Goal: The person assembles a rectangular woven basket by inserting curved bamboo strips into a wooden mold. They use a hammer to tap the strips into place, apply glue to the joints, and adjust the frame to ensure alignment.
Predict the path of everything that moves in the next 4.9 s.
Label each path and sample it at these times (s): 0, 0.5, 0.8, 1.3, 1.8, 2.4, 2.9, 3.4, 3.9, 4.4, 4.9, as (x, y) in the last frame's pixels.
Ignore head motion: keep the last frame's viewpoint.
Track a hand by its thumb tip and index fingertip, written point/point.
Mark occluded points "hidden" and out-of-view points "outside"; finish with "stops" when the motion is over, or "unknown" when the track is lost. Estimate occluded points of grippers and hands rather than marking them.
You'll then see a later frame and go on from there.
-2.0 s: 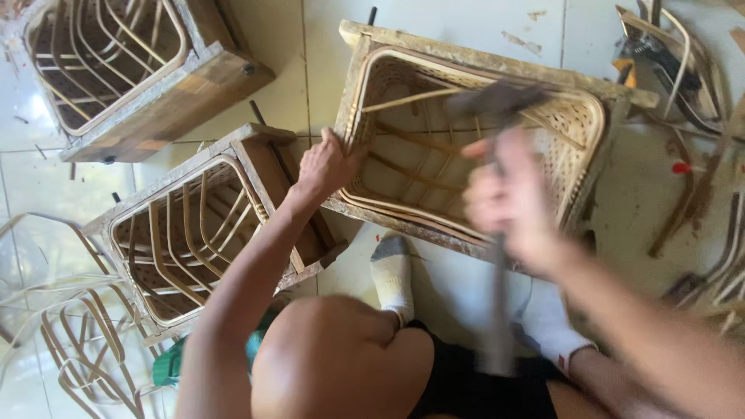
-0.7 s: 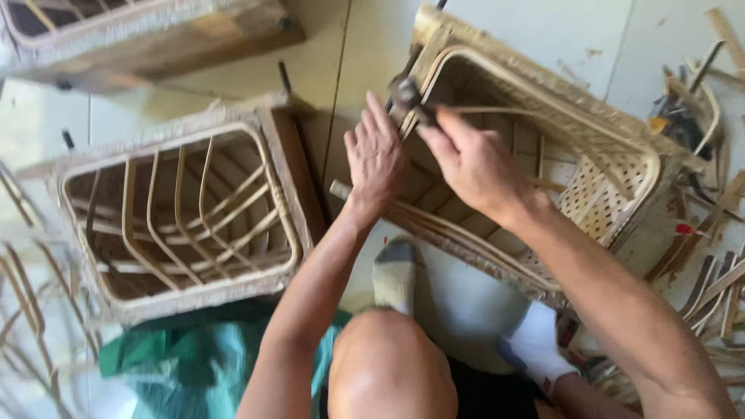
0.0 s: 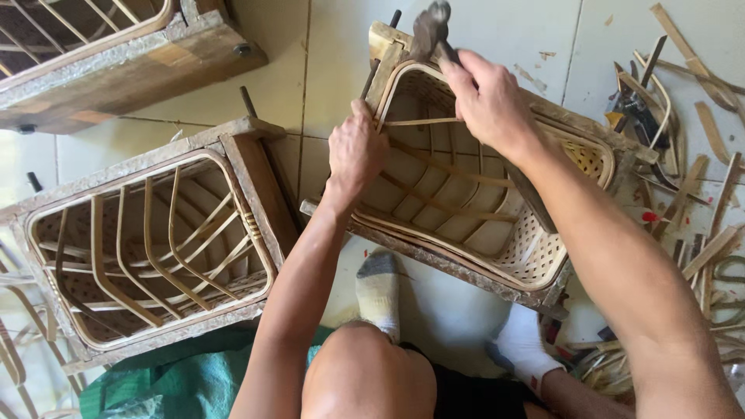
metal hammer with dark handle: (477, 116) (429, 103) (455, 118) (394, 235) (537, 265) (619, 279) (619, 276) (652, 234) (615, 304) (612, 327) (603, 322)
red and black pliers: (552, 332) (552, 332) (552, 332) (552, 332) (552, 332) (552, 332) (552, 332) (552, 332) (552, 332) (552, 332) (616, 302)
wooden mold holding a woven basket: (477, 169) (478, 173) (479, 169) (492, 170) (482, 172) (477, 166) (479, 169) (478, 172) (490, 174) (465, 168) (456, 161)
left hand: (377, 131)/(362, 118) (379, 131)/(362, 114) (377, 129)/(361, 113) (377, 124)/(367, 119) (403, 143)/(393, 95) (467, 271)/(479, 237) (470, 269)/(476, 244) (469, 274)/(471, 248) (355, 203)/(345, 195) (349, 210)/(344, 227) (341, 209)/(337, 230)
right hand: (449, 63)/(447, 73) (407, 86)/(412, 91) (427, 89)/(421, 93) (371, 235)/(369, 200) (532, 274)/(519, 244) (613, 267)/(600, 257) (612, 269)/(604, 254) (644, 194)/(628, 200) (607, 300)/(612, 295) (605, 313)/(616, 308) (542, 301)/(555, 291)

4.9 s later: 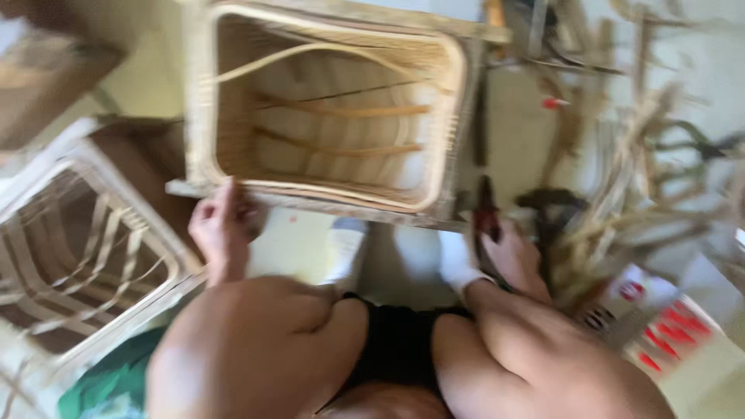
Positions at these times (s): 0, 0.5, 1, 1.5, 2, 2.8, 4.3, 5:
red and black pliers: (485, 216) (519, 238) (271, 171) (204, 160) (189, 160) (200, 177) (444, 118) (420, 76)
wooden mold holding a woven basket: (334, 107) (355, 108) (352, 107) (346, 102) (346, 98) (344, 95) (343, 115) (338, 123)
left hand: (227, 185)/(230, 206) (240, 181)/(241, 203) (236, 180)/(238, 204) (234, 177)/(237, 203) (234, 178)/(235, 204) (248, 183)/(249, 205) (405, 40)/outside (448, 45)/(418, 12)
right hand: (484, 236)/(499, 223) (531, 246)/(528, 243) (344, 198)/(338, 178) (263, 175)/(272, 160) (262, 172)/(285, 167) (265, 184)/(276, 169) (462, 140)/(432, 134) (428, 96)/(413, 88)

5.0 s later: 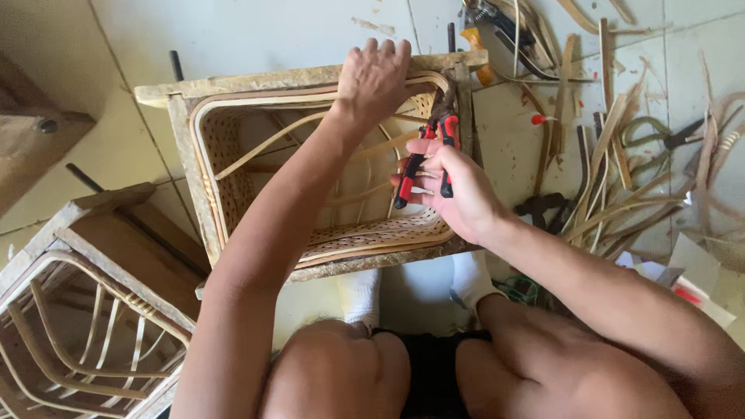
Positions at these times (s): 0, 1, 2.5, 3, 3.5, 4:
metal hammer with dark handle: (542, 223) (542, 223) (509, 119) (509, 146) (516, 166) (531, 257)
red and black pliers: (431, 151) (504, 231) stops
left hand: (432, 87)/(395, 56) (419, 92)/(367, 57) (413, 85)/(363, 58) (407, 78)/(358, 54) (414, 84)/(366, 40) (374, 260)/(377, 232)
right hand: (435, 159)/(413, 147) (492, 249)/(510, 244) (482, 90)/(472, 91) (494, 129)/(483, 122) (500, 161)/(496, 144) (506, 244)/(508, 216)

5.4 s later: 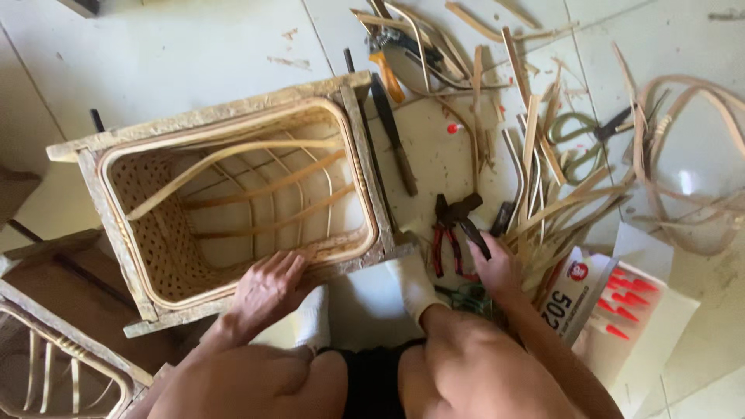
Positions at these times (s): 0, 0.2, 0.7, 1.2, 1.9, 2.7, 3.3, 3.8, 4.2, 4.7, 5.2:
metal hammer with dark handle: (480, 242) (474, 220) stops
wooden mold holding a woven basket: (239, 204) (242, 198) (263, 187) (245, 177) (238, 170) (222, 171) (242, 181) (262, 186) (257, 171) (239, 163) (238, 166)
curved bamboo strip: hidden hidden outside (355, 30) (223, 158) (240, 179) (242, 172) (253, 165) stops
curved bamboo strip: hidden hidden hidden hidden outside outside outside outside (373, 30) (192, 174) (247, 201)
left hand: (317, 280)/(303, 264) (312, 280)/(299, 237) (167, 248)/(120, 241) (146, 242)/(104, 239) (145, 238)/(102, 232) (135, 244)/(117, 224) (157, 245)/(93, 225) (166, 250)/(94, 237) (169, 244)/(110, 229) (157, 250)/(113, 245) (159, 253)/(129, 237)
right hand: (471, 244)/(475, 234) (490, 190)/(499, 196) outside unknown

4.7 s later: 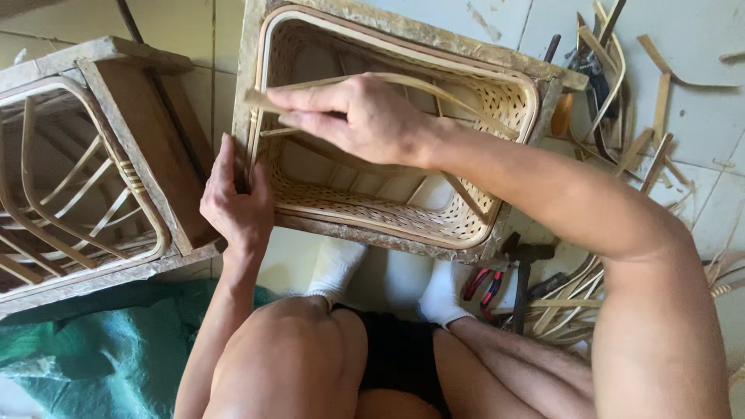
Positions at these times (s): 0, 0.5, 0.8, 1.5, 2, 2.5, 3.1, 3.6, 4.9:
wooden mold holding a woven basket: (390, 128) (404, 137) (411, 136) (401, 140) (401, 149) (378, 137) (402, 136) (389, 135) (394, 132)
long dark knife: (572, 146) (572, 146) (572, 146) (572, 146) (572, 146) (572, 146) (594, 137) (501, 58) outside
curved bamboo strip: (372, 122) (374, 168) (380, 167) (398, 152) stops
left hand: (257, 161)/(224, 133) (262, 167)/(253, 138) (265, 165)/(271, 139) (303, 173)/(238, 119) (476, 96)/(442, 32) (452, 87)/(432, 18) (384, 73)/(397, 41) (380, 60)/(392, 38) (421, 72)/(378, 12)
right hand: (297, 127)/(271, 100) (287, 168)/(271, 155) (297, 166)/(283, 154) (428, 168)/(423, 143) (543, 200)/(557, 177) (548, 212)/(548, 203) (575, 162)/(581, 148) (492, 83)/(498, 70) (593, 25)/(597, 31)

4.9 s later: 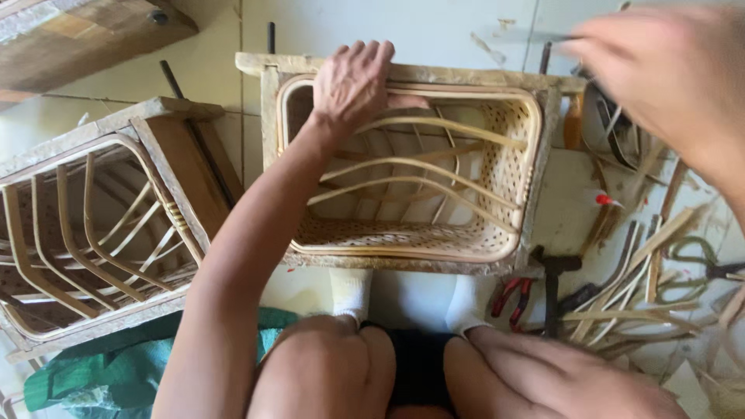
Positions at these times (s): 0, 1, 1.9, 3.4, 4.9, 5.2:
wooden mold holding a woven basket: (402, 166) (380, 171) (406, 170) (400, 171) (417, 171) (398, 177)
long dark knife: (570, 38) (583, 199) stops
curved bamboo strip: hidden hidden (671, 174) (517, 181) stops
curved bamboo strip: hidden hidden hidden hidden (678, 138) (514, 184)
left hand: (422, 110)/(377, 59) (475, 110)/(437, 74) (487, 134)/(473, 62) (466, 95)/(518, 90) (426, 253)/(435, 212) (394, 284)/(397, 254)
right hand: (580, 61)/(585, 64) (588, 160)/(588, 157) (743, 91)/(739, 87) (505, 135)/(505, 115) (707, 109)/(709, 92) (529, 129)/(539, 100)

